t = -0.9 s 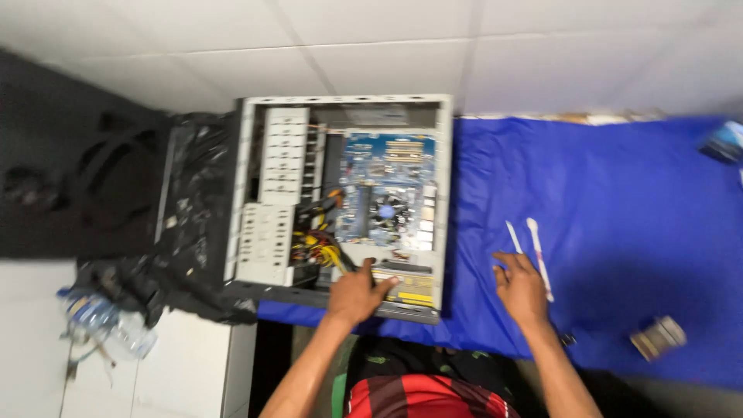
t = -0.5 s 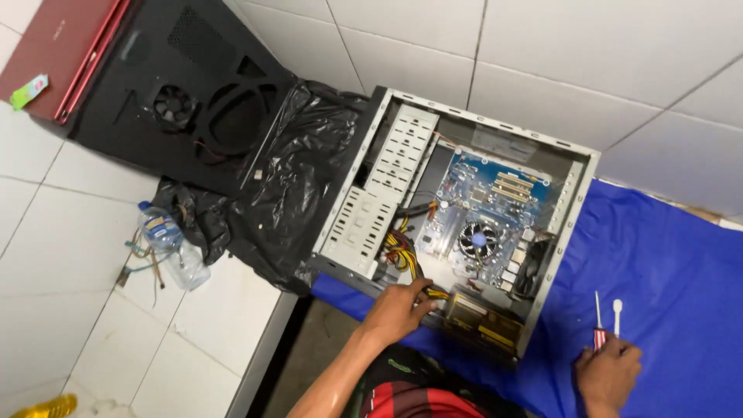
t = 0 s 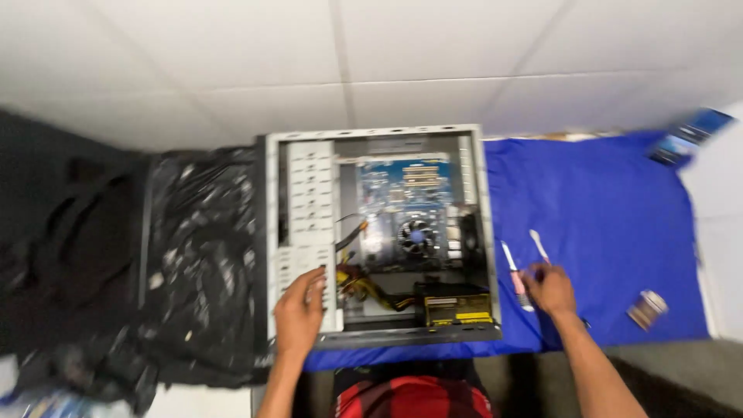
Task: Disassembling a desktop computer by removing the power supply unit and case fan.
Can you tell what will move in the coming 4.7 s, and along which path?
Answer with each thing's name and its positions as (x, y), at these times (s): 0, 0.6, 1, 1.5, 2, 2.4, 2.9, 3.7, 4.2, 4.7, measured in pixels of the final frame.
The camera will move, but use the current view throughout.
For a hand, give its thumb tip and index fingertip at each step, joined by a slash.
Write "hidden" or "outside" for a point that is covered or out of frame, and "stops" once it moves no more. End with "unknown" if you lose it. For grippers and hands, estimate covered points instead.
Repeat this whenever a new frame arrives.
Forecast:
white and pink toothbrush: (544, 257) (458, 237) (330, 279) (334, 265) (326, 239) (345, 177) (337, 151) (461, 164) hidden hidden
left hand: (318, 285)/(321, 273) (266, 279)/(255, 265) (259, 276)/(253, 264) (251, 281)/(248, 268) (251, 281)/(249, 268) (257, 275)/(255, 262) stops
right hand: (526, 274)/(530, 274) (457, 253)/(450, 242) (341, 284)/(328, 279) (358, 279)/(351, 280) (338, 244)/(329, 245) (355, 177)/(344, 173) (365, 164)/(348, 153) (462, 174)/(473, 185) (457, 162)/(459, 169) (455, 165)/(469, 170)

